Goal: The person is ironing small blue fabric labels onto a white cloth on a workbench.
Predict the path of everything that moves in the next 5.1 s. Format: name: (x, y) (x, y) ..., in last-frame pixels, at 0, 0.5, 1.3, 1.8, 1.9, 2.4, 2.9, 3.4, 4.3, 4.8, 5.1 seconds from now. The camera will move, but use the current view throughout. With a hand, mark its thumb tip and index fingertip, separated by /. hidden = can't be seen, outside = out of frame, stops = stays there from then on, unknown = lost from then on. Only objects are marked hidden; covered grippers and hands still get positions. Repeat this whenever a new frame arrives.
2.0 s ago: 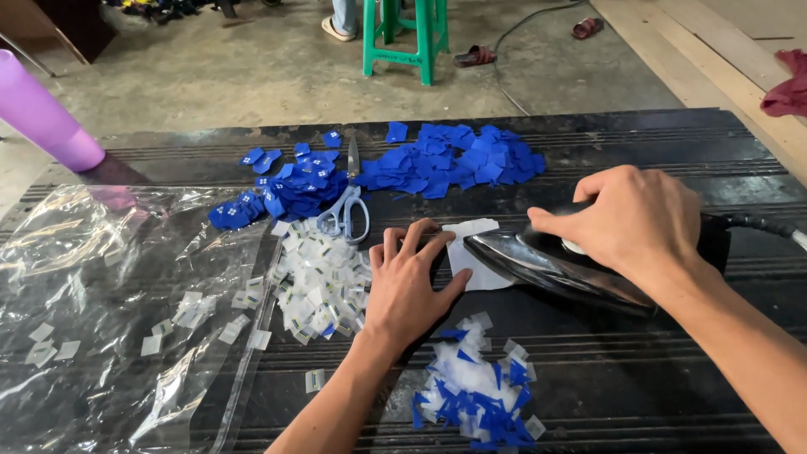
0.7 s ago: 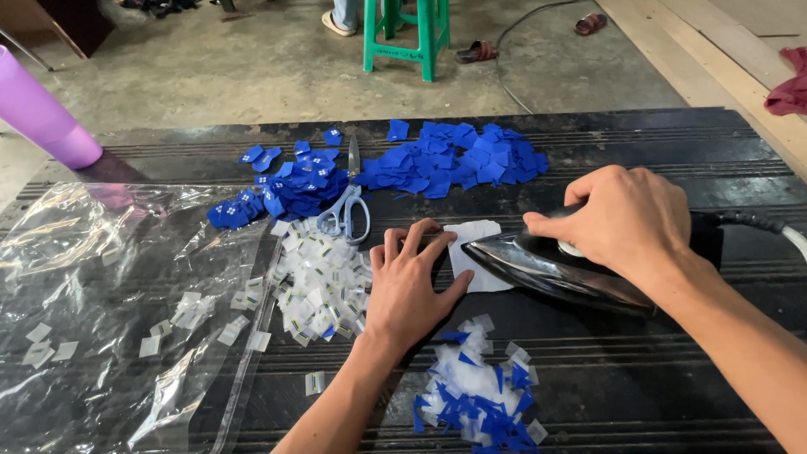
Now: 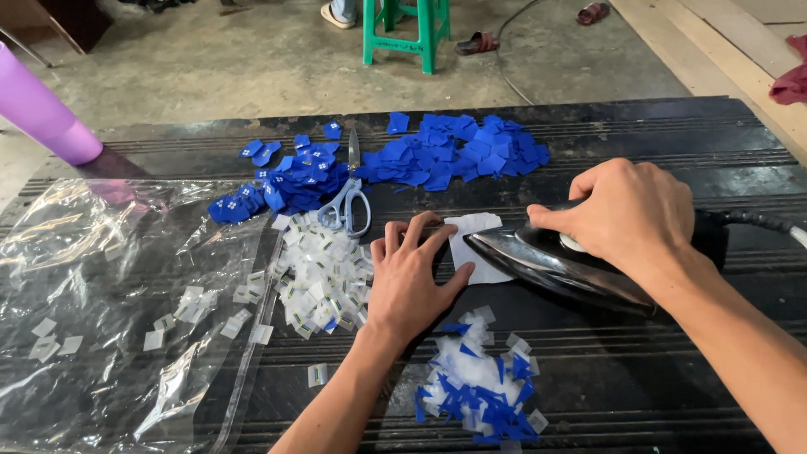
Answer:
black and chrome clothes iron: (590, 264) (601, 247) (583, 126) (591, 132) stops
white pressing cloth: (479, 250) (487, 251) (479, 241) (482, 240) (477, 233) (464, 212) (460, 208) (449, 200) (396, 205) stops
small blue fabric square: hidden hidden hidden hidden hidden (457, 247) (472, 244) (482, 247) (481, 245) (470, 245) (465, 241)
left hand: (473, 265)/(455, 231) (472, 266)/(455, 231) (463, 251)/(441, 204) (472, 274)/(469, 256) (467, 267)/(461, 262) (438, 231)/(440, 230) (430, 235)/(436, 232) (429, 239)/(429, 215) (436, 241)/(400, 222) (473, 262)/(460, 245) (463, 255)/(458, 236)
right hand: (524, 207)/(586, 231) (535, 192)/(584, 216) (645, 116)/(631, 141) (637, 196)/(640, 195) (539, 227)/(545, 228) (481, 268)/(466, 243) (489, 264)/(478, 247) (499, 258)/(490, 247) (484, 257)/(491, 254) (480, 246)/(480, 233) (471, 246)/(470, 228)

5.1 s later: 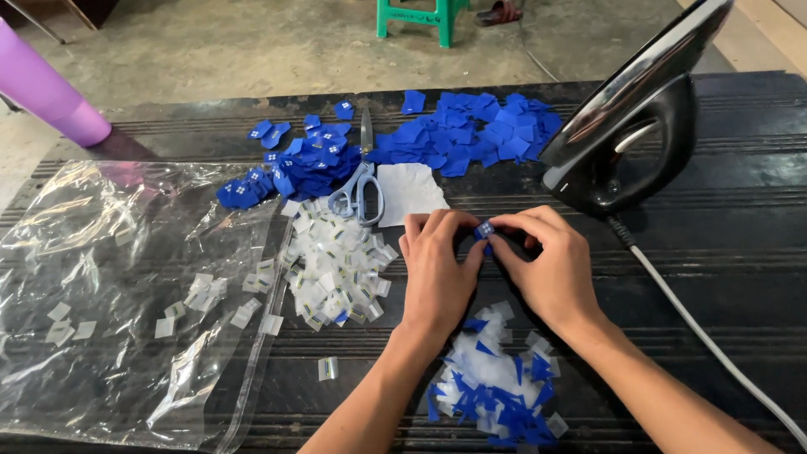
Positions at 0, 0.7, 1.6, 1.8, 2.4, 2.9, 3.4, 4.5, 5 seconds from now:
small blue fabric square: (484, 235) (487, 231) (488, 241) (487, 242) (485, 241) (485, 242) (483, 242) (482, 251) (486, 255)
small clear backing film: (484, 230) (487, 227) (488, 229) (489, 230) (511, 225) (497, 304) hidden hidden hidden
left hand: (481, 250)/(476, 229) (483, 250)/(483, 224) (477, 245)/(476, 209) (476, 243)/(475, 207) (471, 242)/(472, 216) (473, 239)/(475, 228) (471, 237)/(473, 224) (475, 245)/(472, 220) (479, 246)/(473, 215)
right hand: (490, 239)/(490, 221) (491, 238)/(492, 228) (492, 235)/(490, 230) (493, 232)/(491, 230) (519, 222)/(514, 217) (500, 318)/(497, 296) (504, 311)/(498, 308) (481, 238)/(482, 211) (489, 238)/(491, 213)

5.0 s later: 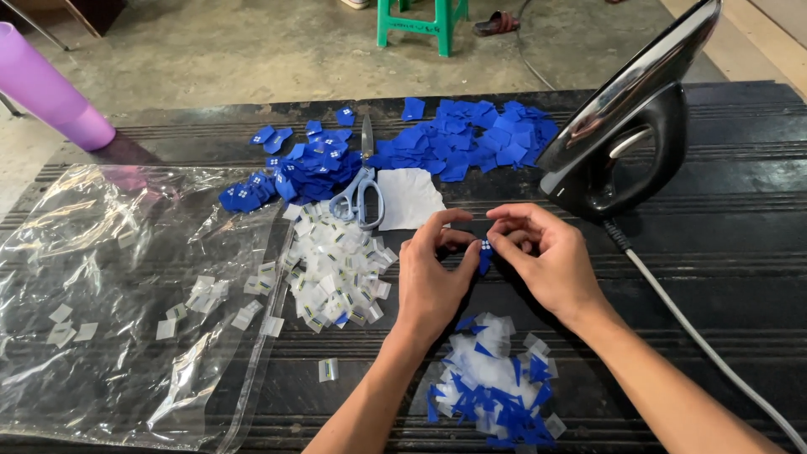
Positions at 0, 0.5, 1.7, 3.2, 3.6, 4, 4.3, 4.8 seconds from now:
small blue fabric square: hidden hidden hidden hidden (460, 181) (480, 225) stops
left hand: (478, 248)/(472, 217) (475, 245)/(469, 216) (474, 243)/(467, 222) (445, 230)/(448, 220) (440, 227)/(443, 212) (449, 237)/(479, 231) (447, 242)/(476, 233) (470, 243)/(474, 231)
right hand: (487, 240)/(489, 215) (486, 237)/(489, 213) (489, 240)/(490, 226) (470, 202)/(455, 191) (466, 203)/(458, 189) (487, 244)/(488, 239) (496, 260)/(499, 262) (511, 311)/(509, 304)

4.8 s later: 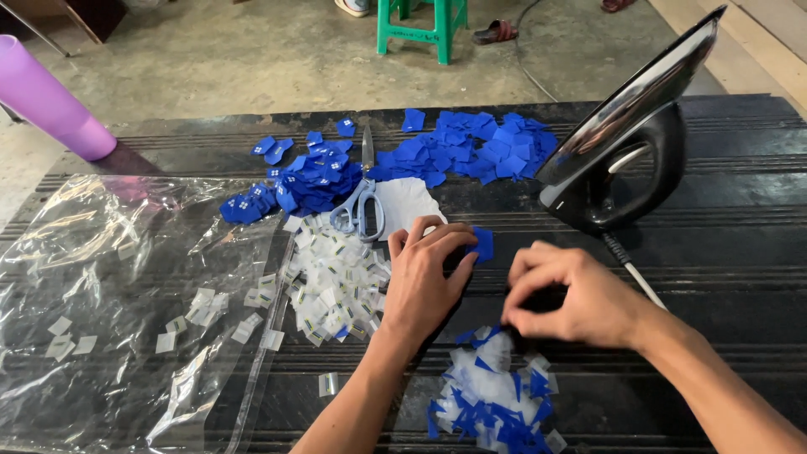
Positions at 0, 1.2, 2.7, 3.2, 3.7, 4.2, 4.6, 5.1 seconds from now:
small translucent transfer label: hidden hidden hidden hidden (482, 242) (391, 266) hidden hidden
left hand: (471, 258)/(475, 245) (440, 234)/(447, 219) (355, 256)/(352, 248) (389, 234)/(396, 227) (480, 255)/(483, 226) (423, 234)/(423, 226) (342, 247)/(332, 237) (347, 256)/(335, 248)
right hand: (512, 326)/(510, 320) (491, 254)/(489, 242) (486, 262)/(490, 243) (487, 260)/(490, 244) (489, 247)/(485, 229) (487, 245)/(483, 242) stops

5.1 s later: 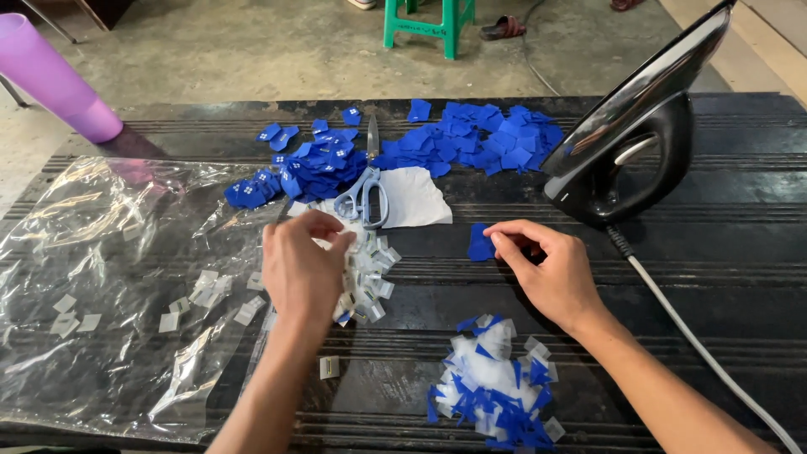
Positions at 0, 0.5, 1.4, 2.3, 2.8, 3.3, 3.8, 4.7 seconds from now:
left hand: (352, 242)/(340, 234) (320, 242)/(322, 236) (489, 239)/(483, 233) (474, 222)/(478, 220) (480, 254)/(472, 233) stops

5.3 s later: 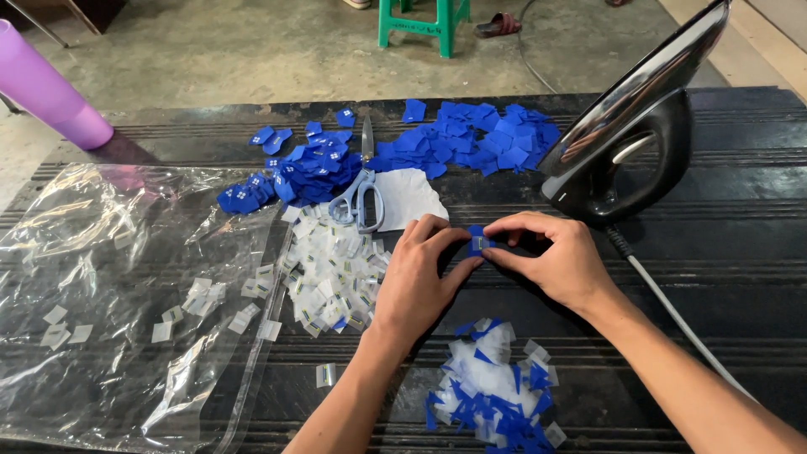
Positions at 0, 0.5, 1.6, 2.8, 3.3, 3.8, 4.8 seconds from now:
white pressing cloth: (409, 198) (409, 198) (409, 198) (410, 197) (414, 197) (413, 196) (500, 235)
left hand: (478, 261)/(467, 239) (478, 261)/(467, 240) (459, 236)/(459, 228) (445, 233)/(454, 218) (444, 258)/(455, 225) (423, 221)/(432, 195) (481, 263)/(464, 232)
right hand: (487, 254)/(485, 232) (488, 257)/(486, 230) (487, 256)/(488, 229) (429, 224)/(417, 224) (382, 290)/(385, 283) (495, 186)/(485, 185) (527, 247)/(538, 217)

